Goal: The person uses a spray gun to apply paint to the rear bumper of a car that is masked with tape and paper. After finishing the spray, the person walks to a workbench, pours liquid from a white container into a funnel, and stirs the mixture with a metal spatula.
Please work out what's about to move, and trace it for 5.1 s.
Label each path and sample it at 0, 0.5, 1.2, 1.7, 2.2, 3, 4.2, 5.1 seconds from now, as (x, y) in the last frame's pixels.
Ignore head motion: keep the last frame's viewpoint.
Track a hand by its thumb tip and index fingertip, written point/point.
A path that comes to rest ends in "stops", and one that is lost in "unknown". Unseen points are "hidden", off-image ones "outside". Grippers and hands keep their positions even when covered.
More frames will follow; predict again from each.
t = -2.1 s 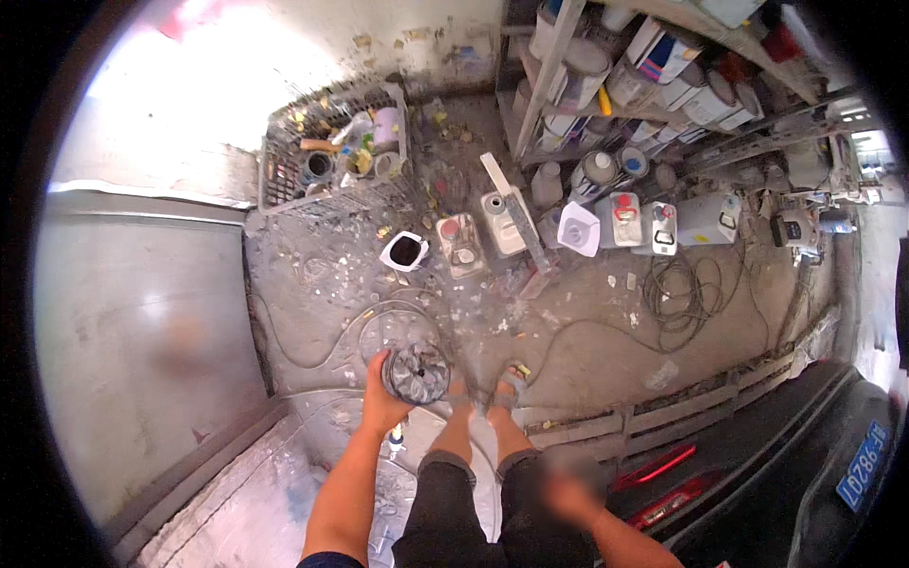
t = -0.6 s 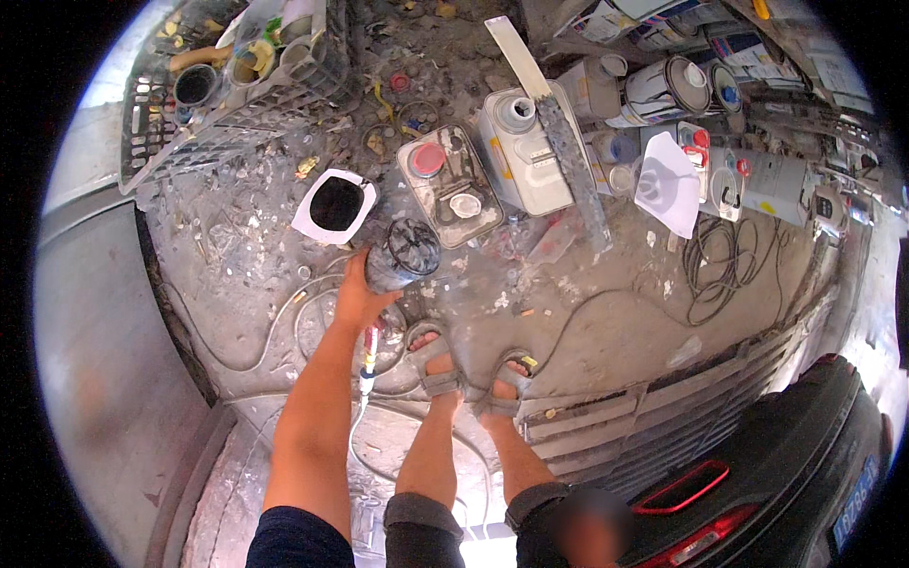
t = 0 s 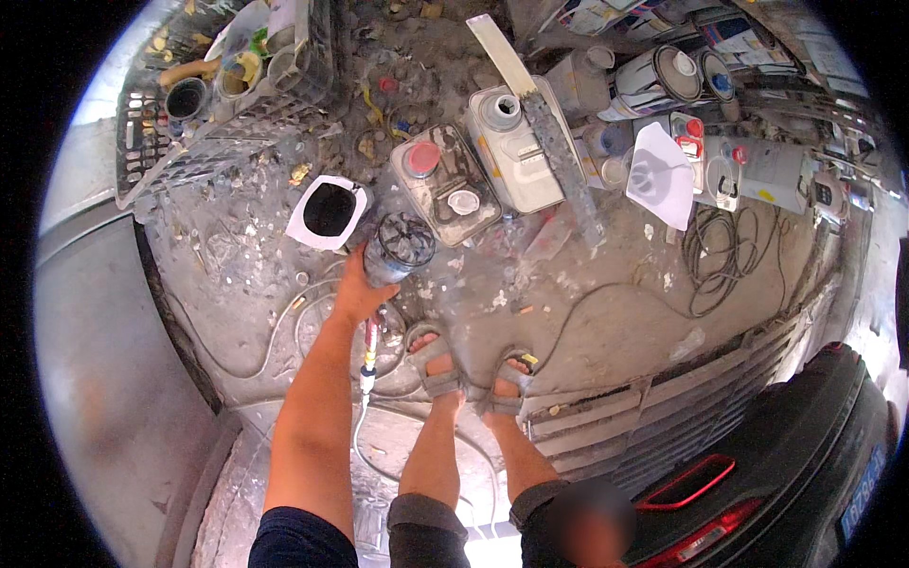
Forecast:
tall white can with yellow sticker: (781, 177) (781, 177) (781, 177) (781, 177) (781, 170) (811, 271) (742, 287) (753, 295)
left hand: (392, 288)/(364, 241) (422, 425)/(399, 396) (536, 491)/(510, 452) (592, 457)/(580, 423) (650, 445)/(633, 419) (639, 445)/(619, 422) (626, 459)/(609, 441) (640, 457)/(622, 439)
right hand: (576, 526)/(578, 516) (591, 513)/(599, 497) (752, 290)/(758, 280) (785, 237)/(799, 231) (780, 178)/(804, 181) (823, 299)/(834, 264) (752, 258)/(740, 239) (758, 253)/(743, 239)

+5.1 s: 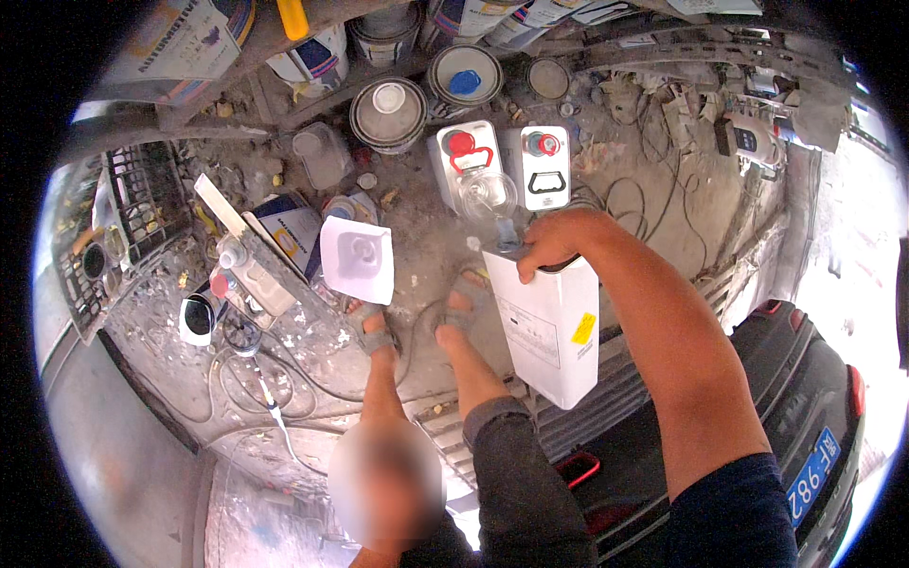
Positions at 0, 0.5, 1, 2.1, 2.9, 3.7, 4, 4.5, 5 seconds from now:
tall white can with yellow sticker: (547, 321) (548, 321) (550, 321) (556, 317) (553, 315) (548, 291) (600, 289) (645, 166) (635, 146)
left hand: (419, 478)/(402, 462) (415, 477)/(401, 462) (417, 476)/(402, 460) (414, 472)/(398, 458) (412, 472)/(398, 459) (411, 470)/(396, 458) (412, 464)/(399, 448) (407, 461)/(394, 443) (414, 465)/(393, 443)
right hand: (533, 282)/(541, 253) (533, 278)/(544, 250) (535, 278)/(544, 254) (537, 275)/(550, 252) (538, 279)/(547, 245) (568, 313)/(567, 248) (624, 322)/(644, 265) (657, 187)/(695, 169) (641, 160)/(679, 155)

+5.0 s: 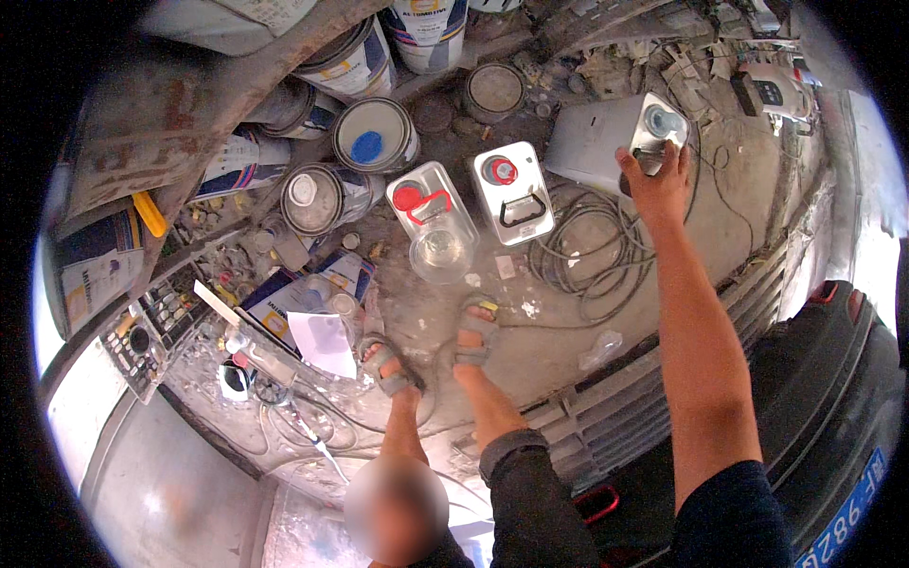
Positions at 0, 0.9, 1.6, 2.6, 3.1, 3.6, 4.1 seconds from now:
short white can with black handle: (511, 193) (511, 193) (511, 193) (511, 193) (511, 193) (509, 187) (521, 214)
small red cap: (503, 170) (503, 167) (505, 169) (625, 161) (648, 194) stops
left hand: (416, 503)/(397, 484) (423, 507)/(408, 496) (424, 508)/(413, 497) (421, 508)/(408, 494) (418, 509)/(404, 495) stops
right hand: (623, 159)/(674, 140) (505, 175)/(523, 154) (504, 170)/(520, 174) (621, 171)/(632, 156) (580, 223)/(613, 187) (495, 218)/(530, 164) (518, 240)/(543, 188)

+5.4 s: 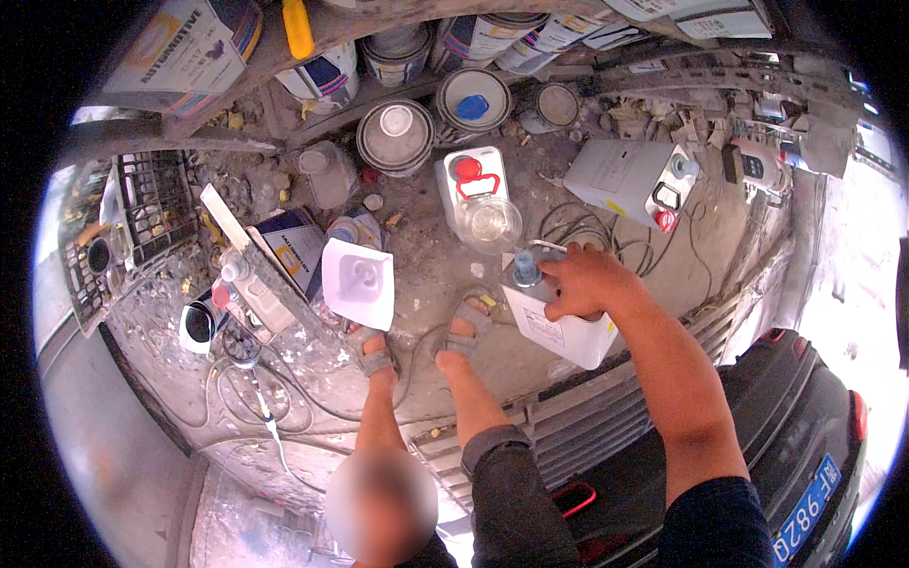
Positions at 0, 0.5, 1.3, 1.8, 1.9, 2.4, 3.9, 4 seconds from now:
short white can with black handle: (558, 310) (555, 312) (554, 317) (554, 317) (554, 317) (553, 318) (547, 198) (545, 195)
right hand: (557, 319)/(546, 270) (553, 315)/(544, 269) (550, 318)/(545, 277) (549, 318)/(546, 278) (550, 319)/(547, 278) (549, 320)/(546, 278) (536, 221)/(574, 185) (533, 217)/(572, 182)

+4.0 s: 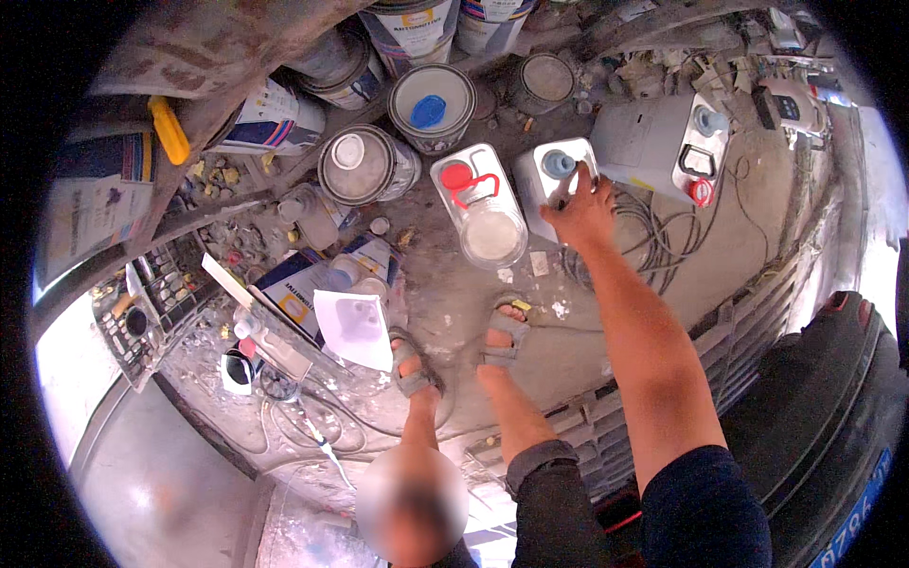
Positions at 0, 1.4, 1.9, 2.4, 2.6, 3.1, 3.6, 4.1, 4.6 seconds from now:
small red cap: (700, 190) (557, 160) stops
left hand: (438, 521)/(425, 508) (442, 520)/(425, 506) (445, 521)/(431, 508) (447, 522)/(432, 511) (447, 522)/(432, 510) (449, 519)/(435, 507) (458, 520)/(442, 510) (432, 528)/(419, 520) (398, 464)/(386, 454)
right hand: (549, 212)/(586, 163) (560, 168)/(561, 149) (556, 158)/(573, 153) (551, 161)/(571, 147) (554, 164)/(570, 150) (555, 147)/(573, 169) (563, 154)/(569, 169) (554, 155)/(578, 157) (584, 223)/(591, 207)

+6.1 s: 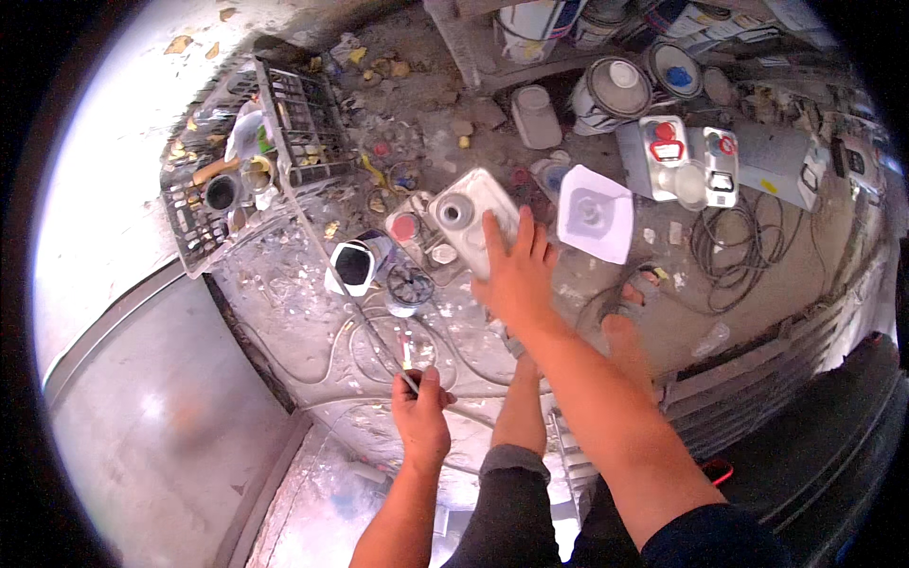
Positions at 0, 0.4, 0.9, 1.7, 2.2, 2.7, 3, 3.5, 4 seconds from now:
long metal spatula: (345, 291) (370, 267) (431, 255) (439, 249) (439, 249) stops
dusty can with orange logo: (477, 223) (571, 324) (721, 311) (740, 295) stops
left hand: (429, 370)/(428, 379) (449, 358)/(445, 368) (498, 351)/(493, 363) (510, 340)/(504, 353) stops
right hand: (483, 279)/(492, 216) (579, 384)/(588, 326) (723, 355)/(738, 301) (749, 282)/(737, 236) (750, 270)/(736, 234) stops

